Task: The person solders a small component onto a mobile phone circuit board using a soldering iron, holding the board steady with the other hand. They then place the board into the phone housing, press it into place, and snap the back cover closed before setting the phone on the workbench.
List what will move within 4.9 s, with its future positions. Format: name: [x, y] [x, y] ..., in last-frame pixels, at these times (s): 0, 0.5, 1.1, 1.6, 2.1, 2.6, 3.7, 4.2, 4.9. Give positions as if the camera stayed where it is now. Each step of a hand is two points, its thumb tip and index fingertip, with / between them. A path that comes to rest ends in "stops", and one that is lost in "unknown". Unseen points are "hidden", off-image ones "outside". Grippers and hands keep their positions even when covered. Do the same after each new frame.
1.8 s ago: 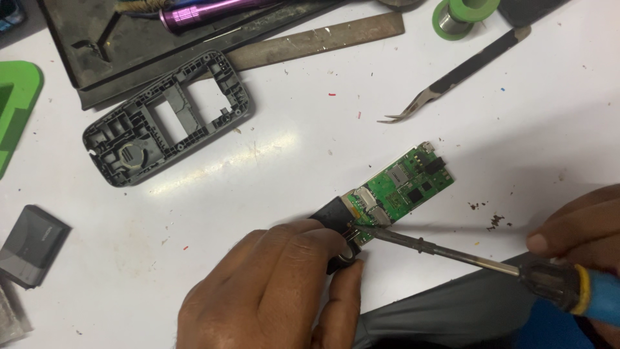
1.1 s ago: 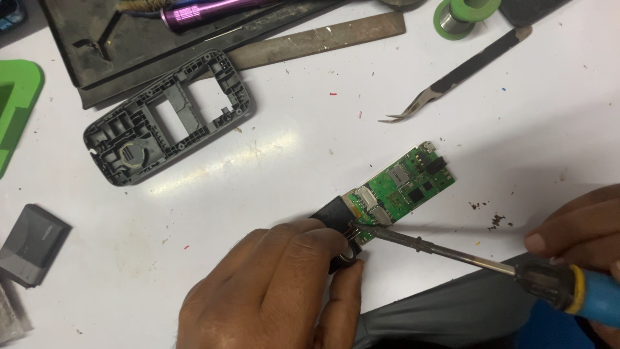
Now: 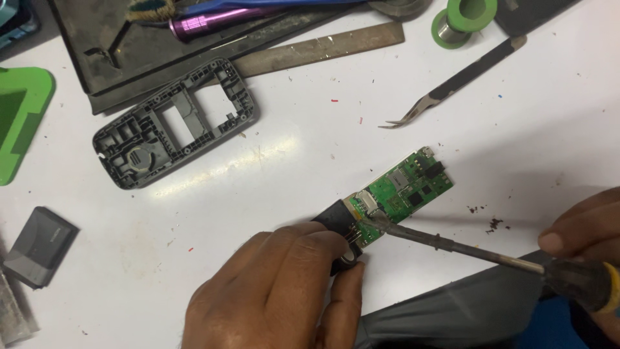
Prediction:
soldering iron with blue and yellow handle: [572, 279] [564, 275] [537, 284] [535, 283] [536, 284] [545, 285] [538, 282] stops
right hand: [543, 266]/[555, 259] [536, 258]/[542, 251] [532, 271]/[544, 256] [536, 282]/[543, 254] [534, 273]/[543, 255] [539, 273]/[541, 254] [538, 269]/[552, 260] [534, 263]/[545, 254] [537, 274]/[547, 261]

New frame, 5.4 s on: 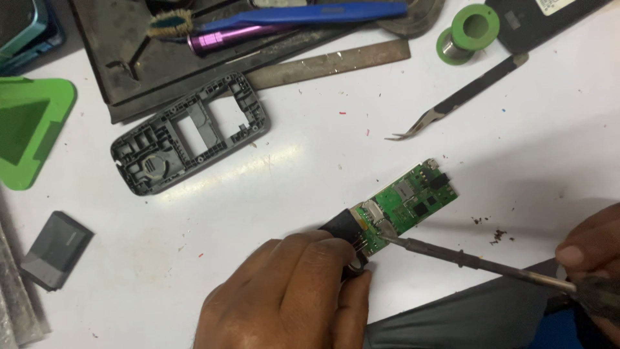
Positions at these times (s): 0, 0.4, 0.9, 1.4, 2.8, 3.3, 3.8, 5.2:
soldering iron with blue and yellow handle: [596, 295] [584, 286] [573, 282] [568, 264] hidden hidden hidden hidden
green phone circuit board with screen: [391, 212] [390, 212] [386, 212] [384, 212] [376, 197] [376, 197] [376, 197] [350, 244]
left hand: [357, 273]/[341, 257] [356, 273]/[339, 255] [357, 269]/[337, 256] [362, 278]/[336, 237] unknown
right hand: [551, 280]/[564, 268] [543, 268]/[557, 259] [536, 255]/[550, 248] [542, 257]/[561, 253] unknown

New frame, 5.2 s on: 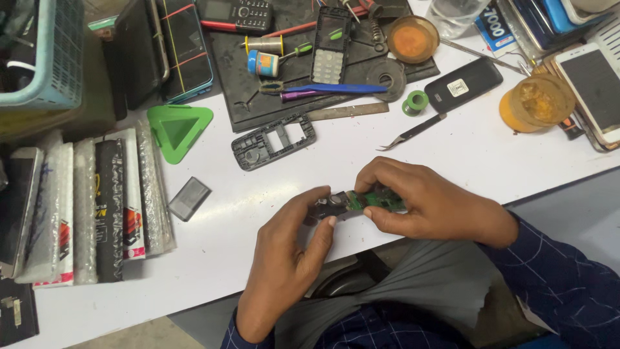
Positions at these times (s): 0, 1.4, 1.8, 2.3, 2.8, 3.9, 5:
green phone circuit board with screen: [355, 202] [308, 166] [289, 140] [318, 158] [363, 186] [374, 176] [341, 187]
black phone front housing with keypad: [330, 47] [330, 47] [330, 47] [330, 47] [330, 47] [326, 195] [327, 212]
left hand: [332, 220]/[324, 191] [269, 191]/[264, 162] [251, 168]/[247, 137] [242, 168]/[232, 135] [320, 60]/[298, 38] [321, 203]/[285, 170] [317, 189]/[324, 187]
right hand: [370, 217]/[361, 191] [311, 175]/[305, 159] [288, 147]/[284, 132] [327, 166]/[320, 156] [376, 194]/[371, 183] [384, 186]/[381, 170] [357, 225]/[362, 176]

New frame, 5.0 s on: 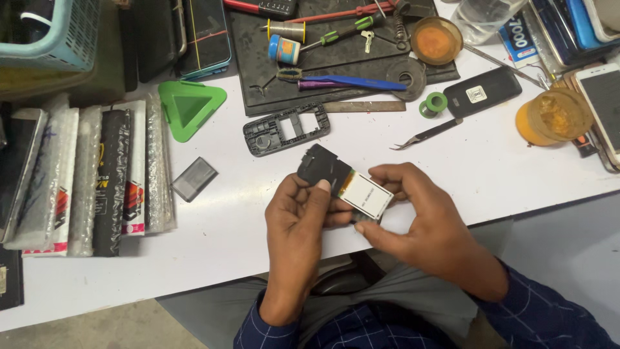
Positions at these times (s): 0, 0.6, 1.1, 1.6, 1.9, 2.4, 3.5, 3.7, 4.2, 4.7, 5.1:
green phone circuit board with screen: [347, 184] [357, 188] [364, 195] [360, 203] [364, 193] [347, 204] [360, 190] [354, 192] [335, 201] [330, 202] [334, 205]
black phone front housing with keypad: [334, 207] [334, 206] [334, 206] [334, 206] [334, 206] [334, 206] [334, 206] [334, 206] [318, 204] stops
left hand: [324, 184]/[331, 182] [329, 188]/[341, 187] [333, 197]/[348, 187] [339, 202]/[349, 201] [330, 200]/[328, 179] [320, 199]/[322, 170] [312, 175]/[311, 138] [285, 187]/[274, 150] [301, 214]/[284, 168] stops
right hand: [362, 224]/[372, 174] [356, 221]/[379, 159] [373, 203]/[370, 179] [369, 210]/[365, 201] [366, 206]/[366, 193] [352, 225]/[357, 196] [354, 205]/[352, 159] [349, 209]/[345, 164] [335, 215]/[328, 171] [330, 217]/[321, 176] [335, 222]/[324, 182]

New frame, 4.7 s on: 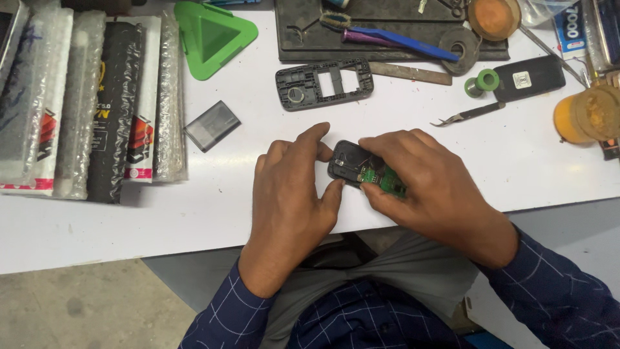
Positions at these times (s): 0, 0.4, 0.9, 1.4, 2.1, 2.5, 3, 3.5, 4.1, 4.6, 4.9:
green phone circuit board with screen: [370, 173] [374, 177] [374, 177] [377, 175] [377, 175] [374, 173] [369, 172] [369, 172] [385, 171] stops
black phone front housing with keypad: [364, 172] [368, 174] [372, 174] [378, 171] [377, 170] [378, 169] [371, 163] [366, 158] [387, 167] stops
left hand: [338, 183]/[328, 127] [338, 184]/[327, 129] [347, 179]/[341, 129] [354, 189]/[355, 130] [350, 188]/[349, 150] [345, 193]/[339, 186] [346, 202]/[332, 205] [345, 202]/[336, 199] [334, 192]/[322, 184] [347, 187]/[331, 163] [352, 181]/[335, 162]
right hand: [368, 189]/[365, 143] [371, 195]/[368, 150] [385, 209]/[385, 183] [387, 208]/[381, 183] [386, 211]/[382, 182] [377, 207]/[371, 172] [355, 215]/[347, 177] [355, 213]/[346, 179] [385, 196]/[395, 134] [387, 181]/[387, 142] [380, 174]/[380, 148]

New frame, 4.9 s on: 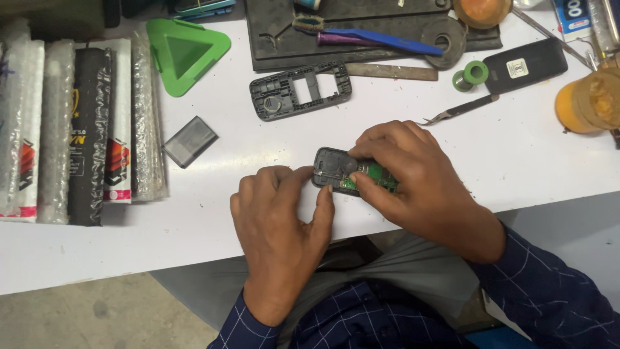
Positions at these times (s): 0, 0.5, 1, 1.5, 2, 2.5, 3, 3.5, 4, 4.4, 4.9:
left hand: [327, 190]/[310, 171] [325, 191]/[308, 170] [323, 192]/[307, 170] [324, 192]/[308, 170] [324, 192]/[308, 169] [320, 193]/[305, 169] [315, 198]/[295, 166] [320, 194]/[301, 157] [328, 190]/[316, 137] [334, 195]/[328, 153] [336, 199]/[331, 160]
right hand: [357, 181]/[355, 154] [342, 183]/[336, 149] [385, 165]/[365, 139] [378, 169]/[356, 145] [342, 180]/[328, 156] [339, 198]/[331, 151] [337, 199]/[337, 164] [343, 201]/[338, 161] [365, 206]/[364, 154] [370, 204]/[365, 156] [374, 205]/[366, 157]

